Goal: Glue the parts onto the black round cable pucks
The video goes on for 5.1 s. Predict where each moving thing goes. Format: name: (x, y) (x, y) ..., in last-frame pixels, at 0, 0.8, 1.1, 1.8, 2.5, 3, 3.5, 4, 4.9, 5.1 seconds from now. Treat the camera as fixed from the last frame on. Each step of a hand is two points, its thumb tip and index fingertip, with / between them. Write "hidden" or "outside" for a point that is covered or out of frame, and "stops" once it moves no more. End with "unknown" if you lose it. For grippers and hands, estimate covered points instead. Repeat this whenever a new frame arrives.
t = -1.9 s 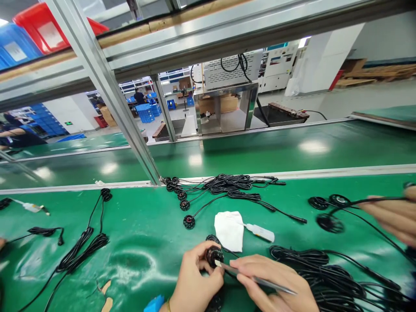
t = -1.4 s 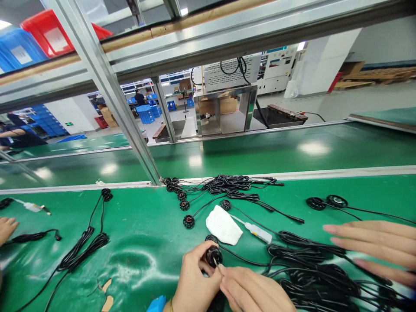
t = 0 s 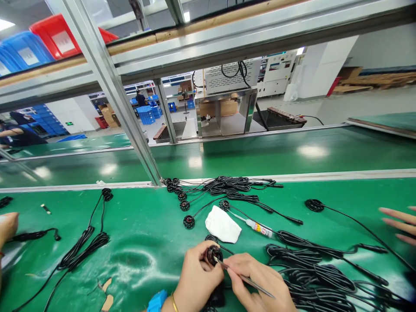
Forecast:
black round puck with cable: (214, 256) (213, 258) (213, 255) (219, 254) (222, 260) (220, 260) (215, 242) (210, 241) stops
metal tweezers: (246, 278) (296, 210) (320, 213) stops
left hand: (224, 267)/(222, 258) (221, 269)/(219, 251) (223, 262)/(218, 248) (224, 266)/(223, 245) (226, 268)/(231, 258) (222, 265)/(229, 253) (218, 248)/(222, 240) (216, 247)/(220, 238) (212, 250)/(221, 241) (212, 251)/(220, 241)
right hand: (236, 270)/(231, 273) (295, 209)/(291, 205) (236, 258)/(232, 256) (237, 265)/(234, 270) (237, 272)/(234, 277) (237, 267)/(232, 270) (222, 286)/(222, 256) (236, 284)/(233, 285) (275, 220)/(275, 221) (277, 220)/(276, 223)

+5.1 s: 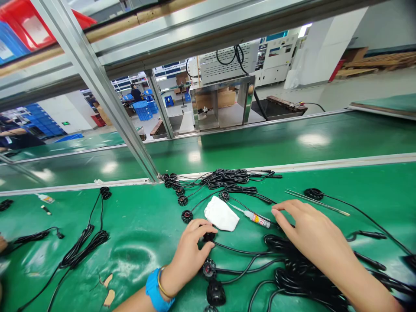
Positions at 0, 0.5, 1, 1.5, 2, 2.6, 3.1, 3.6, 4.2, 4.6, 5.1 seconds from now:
black round puck with cable: (224, 197) (224, 197) (224, 197) (224, 197) (224, 197) (221, 188) (225, 200) (216, 213) (212, 219) stops
small glue bottle with nozzle: (259, 219) (259, 219) (259, 219) (259, 219) (259, 219) (259, 219) (259, 219) (259, 219) (257, 203) (253, 210) (278, 190)
left hand: (209, 244)/(217, 234) (211, 244)/(219, 236) (212, 243)/(218, 234) (206, 242)/(216, 228) (213, 195)/(225, 187) (217, 193)/(226, 184) (223, 205)/(229, 193) (216, 217)/(221, 206) (209, 225)/(215, 212) stops
right hand: (274, 211)/(273, 213) (273, 211)/(272, 213) (273, 211)/(272, 214) (291, 218)/(280, 214) (294, 228)/(284, 224) (291, 211)/(282, 211) (311, 230)/(297, 221) (278, 245)/(270, 241) (258, 208)/(255, 202) (255, 214)/(250, 210) (270, 193)/(275, 188)

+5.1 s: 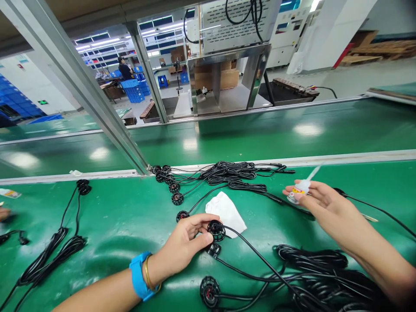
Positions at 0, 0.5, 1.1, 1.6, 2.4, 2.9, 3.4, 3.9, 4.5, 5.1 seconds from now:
black round puck with cable: (216, 231) (215, 229) (215, 230) (215, 233) (220, 224) (222, 226) (223, 225) (225, 228) (212, 235) (214, 236)
small glue bottle with nozzle: (299, 192) (287, 203) (282, 204) stops
left hand: (213, 236)/(218, 220) (213, 234)/(216, 219) (216, 238)/(218, 219) (216, 242)/(212, 221) (224, 235)/(219, 218) (228, 239)/(219, 222) (224, 233)/(221, 216) (226, 239)/(223, 220) (211, 242)/(212, 225) (217, 247)/(212, 223)
right hand: (287, 195)/(289, 186) (278, 207)/(281, 200) (283, 210)/(292, 206) (282, 254)/(276, 249) (234, 227)/(233, 232) (234, 227)/(234, 234) (237, 223)/(238, 227) (236, 227)/(238, 232) (234, 229)/(228, 224) (299, 211)/(301, 208)

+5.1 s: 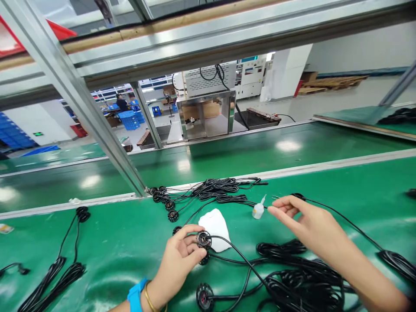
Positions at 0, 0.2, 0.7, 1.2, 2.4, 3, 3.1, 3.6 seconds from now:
black round puck with cable: (204, 240) (204, 245) (201, 263) (206, 269) (197, 256) stops
small glue bottle with nozzle: (258, 211) (258, 211) (258, 211) (258, 211) (243, 210) (243, 218) (245, 217) (262, 241)
left hand: (207, 248)/(202, 230) (208, 257)/(200, 236) (205, 273)/(202, 250) (207, 282)/(206, 260) (199, 261)/(198, 247) (202, 261)/(199, 247) stops
right hand: (265, 212)/(270, 211) (229, 258)/(222, 245) (227, 291)/(222, 294) (277, 223)/(276, 231) (232, 209)/(233, 211) (233, 220)/(232, 215) (233, 217)/(233, 214) (250, 238)/(246, 235)

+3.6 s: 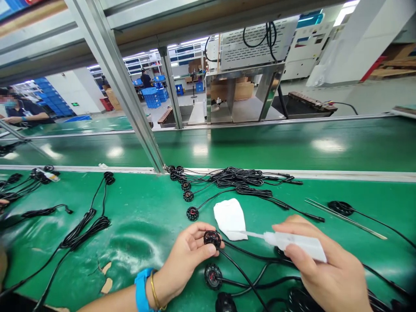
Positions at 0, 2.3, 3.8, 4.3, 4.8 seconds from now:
left hand: (216, 246)/(213, 233) (220, 254)/(217, 237) stops

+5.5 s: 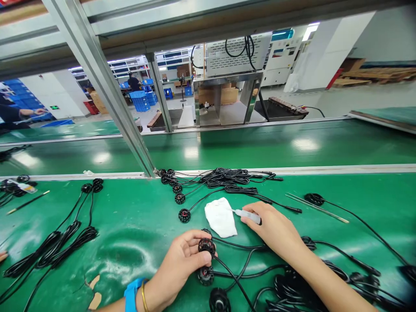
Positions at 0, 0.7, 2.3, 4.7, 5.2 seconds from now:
black round puck with cable: (207, 248) (205, 248) (208, 274) hidden hidden
left hand: (213, 255)/(209, 239) (212, 254)/(211, 239) (207, 277)/(214, 262) unknown
right hand: (244, 216)/(243, 212) (225, 260)/(219, 264) (225, 275)/(229, 287) unknown

